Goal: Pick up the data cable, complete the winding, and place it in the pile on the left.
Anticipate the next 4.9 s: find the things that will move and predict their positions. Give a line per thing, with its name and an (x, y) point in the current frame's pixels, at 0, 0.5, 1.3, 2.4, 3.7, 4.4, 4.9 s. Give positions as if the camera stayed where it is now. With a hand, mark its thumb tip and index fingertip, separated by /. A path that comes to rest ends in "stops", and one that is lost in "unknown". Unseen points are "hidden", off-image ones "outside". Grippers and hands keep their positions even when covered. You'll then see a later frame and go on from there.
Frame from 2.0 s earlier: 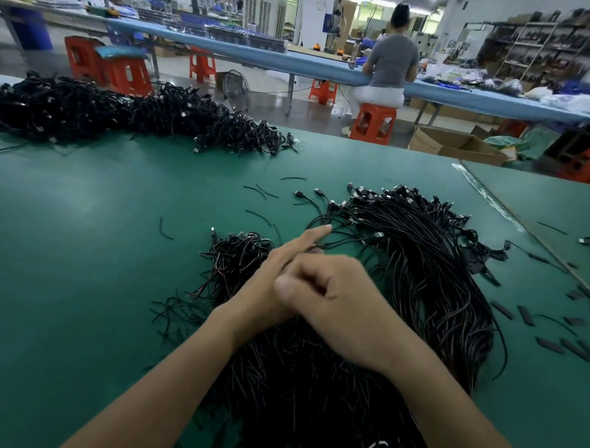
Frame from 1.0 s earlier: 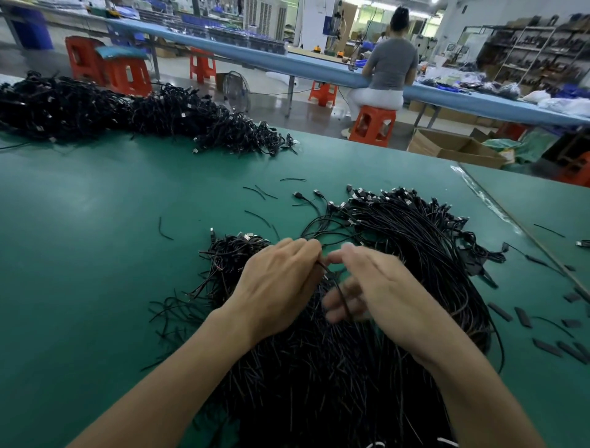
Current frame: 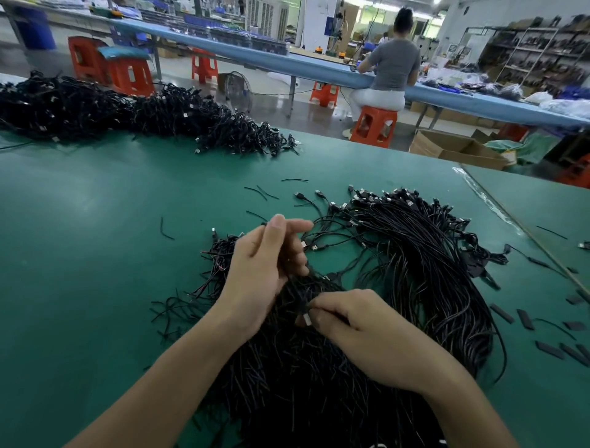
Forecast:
black USB data cable: (299, 296) (297, 298) (306, 307) (301, 294) (279, 268) (281, 274) (297, 293)
left hand: (286, 220)/(318, 234) (319, 251)/(301, 313) (322, 270)/(326, 325) (319, 264)/(289, 312) (283, 246)/(269, 283) (274, 233)/(291, 294) (311, 272)/(317, 292)
right hand: (306, 310)/(316, 334) (320, 279)/(324, 288) (322, 275)/(327, 285) (314, 297)/(319, 294) (310, 323)/(334, 337) (325, 324)/(336, 334) (328, 283)/(323, 286)

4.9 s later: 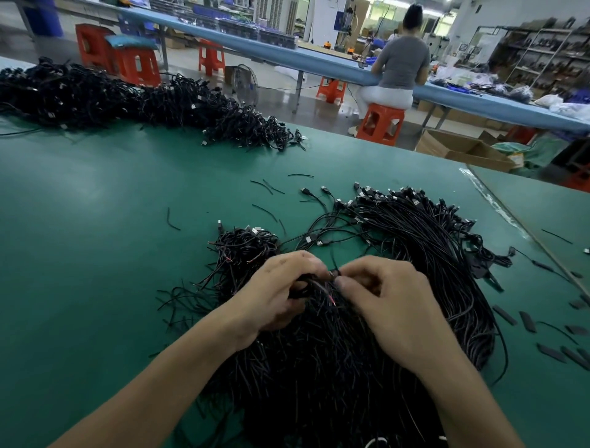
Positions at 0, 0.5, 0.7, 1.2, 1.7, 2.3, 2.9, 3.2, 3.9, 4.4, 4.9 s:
black USB data cable: (304, 286) (297, 273) (296, 270) (295, 270) (289, 335) (319, 317) (303, 326) (313, 302) (324, 265) (340, 302) (318, 276)
black twist tie: (336, 266) (313, 273) (312, 272) hidden hidden (308, 306) (321, 285) (328, 276) (330, 274) (326, 280) (322, 287)
left hand: (319, 266)/(324, 286) (295, 234)/(337, 250) (291, 234)/(335, 236) (288, 233)/(302, 289) (320, 325)/(308, 332) (334, 364)/(330, 354) (330, 328)/(326, 317) (332, 279)/(339, 284) (320, 264)/(339, 255) (343, 279)/(337, 267) (314, 269)/(327, 259)
right hand: (335, 278)/(330, 280) (315, 282)/(304, 269) (313, 277)/(313, 276) (305, 292)/(303, 293) (311, 311)/(307, 315) (301, 314)/(290, 281) (323, 303)/(320, 304) (337, 272)/(340, 273) (332, 269)/(331, 271) (336, 267)/(332, 270) (320, 284)/(324, 291)

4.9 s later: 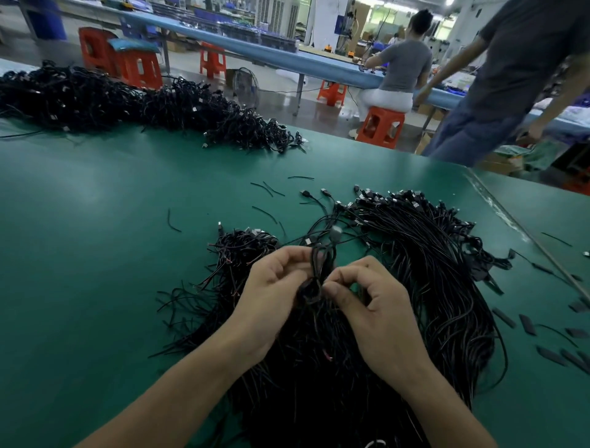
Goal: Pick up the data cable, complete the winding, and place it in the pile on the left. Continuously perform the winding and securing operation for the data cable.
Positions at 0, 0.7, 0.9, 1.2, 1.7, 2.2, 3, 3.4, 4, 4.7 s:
black USB data cable: (317, 277) (330, 273) (325, 280) (330, 269) (256, 237) (262, 238) hidden hidden hidden hidden
black USB data cable: hidden hidden hidden hidden hidden hidden (337, 250) (347, 262) (363, 258) (331, 290)
left hand: (313, 270)/(326, 260) (341, 286)/(313, 281) (315, 269)/(324, 270) (336, 293)/(324, 258) (257, 237)/(252, 228) (266, 232)/(262, 228) (296, 226)/(307, 242) (334, 230)/(317, 251) (350, 258)/(314, 323) (337, 263)/(331, 332)
right hand: (319, 285)/(323, 292) (332, 274)/(329, 286) (327, 277)/(328, 287) (329, 288)/(322, 292) (381, 300)/(383, 309) (393, 278)/(387, 284) (393, 242)/(420, 292) (394, 277)/(388, 281) (401, 235)/(381, 252) (331, 277)/(343, 281)

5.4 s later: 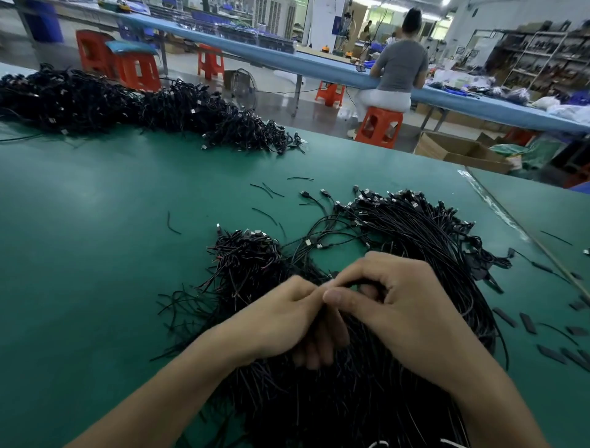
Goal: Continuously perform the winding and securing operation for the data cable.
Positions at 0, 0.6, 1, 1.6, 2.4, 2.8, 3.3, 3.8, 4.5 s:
black USB data cable: (323, 305) (293, 296) (302, 298) (319, 288) (275, 256) (279, 256) (313, 283) (295, 259) (299, 306)
black twist tie: hidden hidden hidden hidden hidden hidden (344, 269) (312, 270) hidden
left hand: (336, 274)/(340, 335) (296, 230)/(322, 235) (329, 258)/(304, 320) (321, 257)/(319, 299) (266, 225)/(273, 276) (276, 236)/(285, 268) (313, 257)/(335, 283) (292, 226)/(339, 238) (314, 251)/(303, 293)
right hand: (325, 292)/(329, 292) (304, 319)/(313, 338) (327, 278)/(325, 286) (324, 274)/(323, 281) (314, 330)/(328, 336) (325, 327)/(320, 329) (349, 244)/(361, 241) (313, 274)/(318, 264) (318, 289)/(312, 295)

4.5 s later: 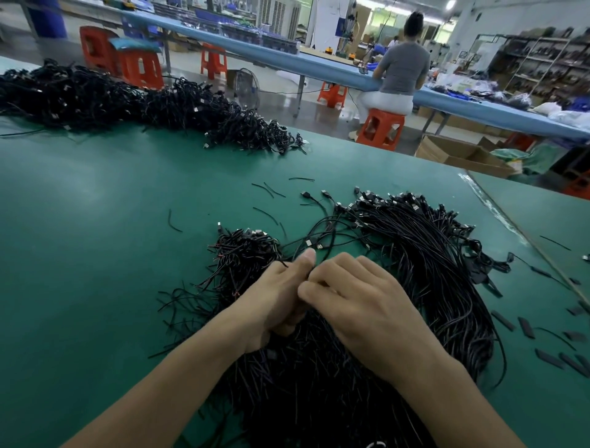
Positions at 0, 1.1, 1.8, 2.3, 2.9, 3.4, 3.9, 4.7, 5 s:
black USB data cable: (300, 305) (319, 324) (331, 264) (320, 257) (321, 261) (302, 285) (333, 265) (306, 214) (250, 239)
black twist tie: hidden hidden (334, 268) (322, 269) (326, 267) (330, 271) (334, 275) hidden hidden
left hand: (315, 250)/(304, 292) (330, 370)/(316, 353) (337, 276)/(341, 268) (296, 248)/(315, 236) (337, 271)/(316, 271) (321, 244)/(318, 255) (340, 281)/(324, 276) (304, 235)/(302, 214) (244, 229)/(249, 234)
right hand: (319, 289)/(312, 295) (302, 317)/(306, 316) (339, 264)/(339, 263) (319, 271)/(322, 277) (325, 265)/(328, 265) (323, 273)/(323, 274) (336, 266)/(334, 270) (353, 285)/(350, 282) (383, 300)/(390, 294)

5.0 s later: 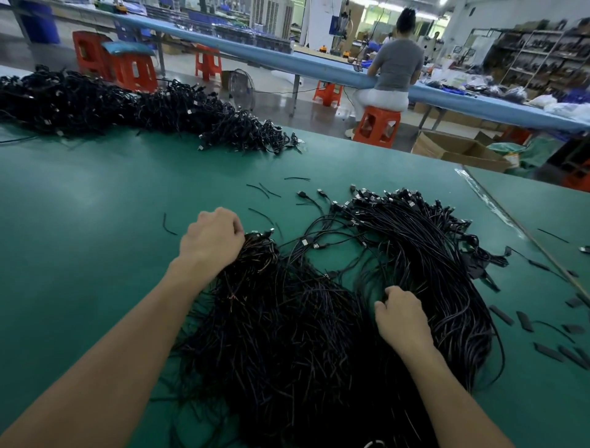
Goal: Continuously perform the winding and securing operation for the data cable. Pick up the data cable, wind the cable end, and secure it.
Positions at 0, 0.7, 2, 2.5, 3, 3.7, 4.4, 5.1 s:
black USB data cable: (245, 240) (260, 235) hidden hidden hidden hidden hidden hidden
black USB data cable: hidden hidden (333, 241) (355, 256) (295, 273) (277, 288) (301, 272) (315, 294)
left hand: (239, 231)/(244, 235) (268, 226)/(262, 225) (305, 200)/(292, 220) (342, 253)/(318, 301) (299, 216)/(326, 237) (297, 204)/(313, 239) (322, 237)/(307, 289) (326, 258)/(327, 313)
right hand: (381, 298)/(387, 292) (390, 277)/(384, 284) (403, 275)/(413, 301) (390, 232)/(373, 251) (307, 294)/(307, 318) (316, 265)/(315, 291) (333, 247)/(328, 263) (319, 282)/(324, 290)

